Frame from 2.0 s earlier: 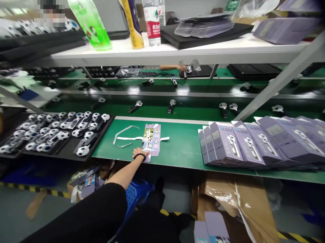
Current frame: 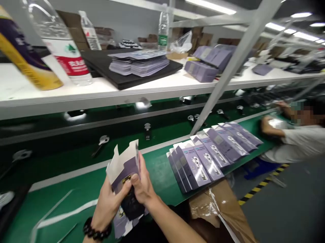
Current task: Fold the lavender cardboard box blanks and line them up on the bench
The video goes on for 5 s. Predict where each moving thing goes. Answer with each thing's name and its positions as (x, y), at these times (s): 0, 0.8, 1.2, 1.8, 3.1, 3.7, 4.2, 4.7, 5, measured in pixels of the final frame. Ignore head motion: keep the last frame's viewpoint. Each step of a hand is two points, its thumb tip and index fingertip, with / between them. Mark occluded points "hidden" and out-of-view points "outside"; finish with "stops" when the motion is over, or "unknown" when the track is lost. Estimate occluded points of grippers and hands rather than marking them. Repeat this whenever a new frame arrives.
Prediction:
lavender cardboard box blank: (126, 179) (134, 164) (136, 164) (141, 169) hidden hidden hidden hidden hidden
stack of flat lavender box blanks: (124, 223) (124, 223) (124, 223) (124, 223) (132, 198) (131, 196) (133, 188) (106, 196) (123, 188)
left hand: (132, 177)/(118, 160) (135, 174)/(140, 162) (131, 170)/(129, 154) (137, 167)/(138, 149) (134, 190)/(132, 186) (108, 203)/(110, 202) (121, 197)/(115, 190) (73, 203)/(105, 179) (116, 193)/(121, 183)
right hand: (134, 178)/(137, 151) (143, 155)/(144, 144) (128, 182)/(134, 164) (136, 192)/(137, 164) (131, 191)/(132, 187) (153, 178)/(155, 173) (136, 181)/(138, 180) (119, 196)/(124, 176) (125, 179)/(127, 173)

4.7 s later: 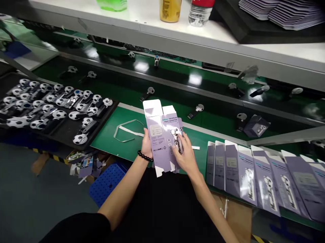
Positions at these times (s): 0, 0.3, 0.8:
stack of flat lavender box blanks: (164, 138) (175, 141) (170, 144)
left hand: (145, 127)/(165, 126) (173, 141)/(175, 137) (164, 144)/(161, 142)
right hand: (173, 145)/(178, 133) (180, 136)/(177, 132) (172, 142)/(173, 140)

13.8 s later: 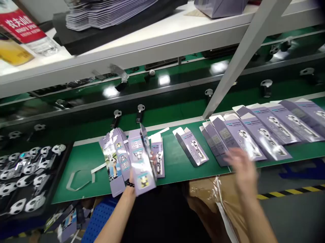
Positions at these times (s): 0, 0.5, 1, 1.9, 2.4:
folded lavender box: (158, 155) (158, 156) (148, 152) (159, 156) (159, 156)
folded lavender box: (141, 162) (170, 151) (170, 154) stops
left hand: (140, 156)/(152, 158) (163, 166)/(154, 155) (142, 158)/(148, 154) (152, 159)/(150, 156) (153, 161)/(148, 153)
right hand: (232, 158)/(234, 148) (177, 155)/(185, 146) (202, 148)/(199, 148) (182, 159)/(186, 150) (172, 171)/(178, 155)

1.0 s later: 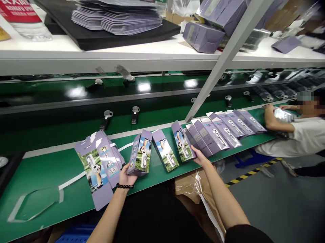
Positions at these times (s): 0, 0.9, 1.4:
folded lavender box: (140, 154) (150, 157) (150, 157)
folded lavender box: (183, 142) (175, 145) (176, 146)
left hand: (133, 161)/(138, 157) (142, 161)/(139, 159) (144, 163)/(138, 156)
right hand: (188, 146)/(185, 147) (173, 156)/(175, 149) (164, 170)/(169, 154)

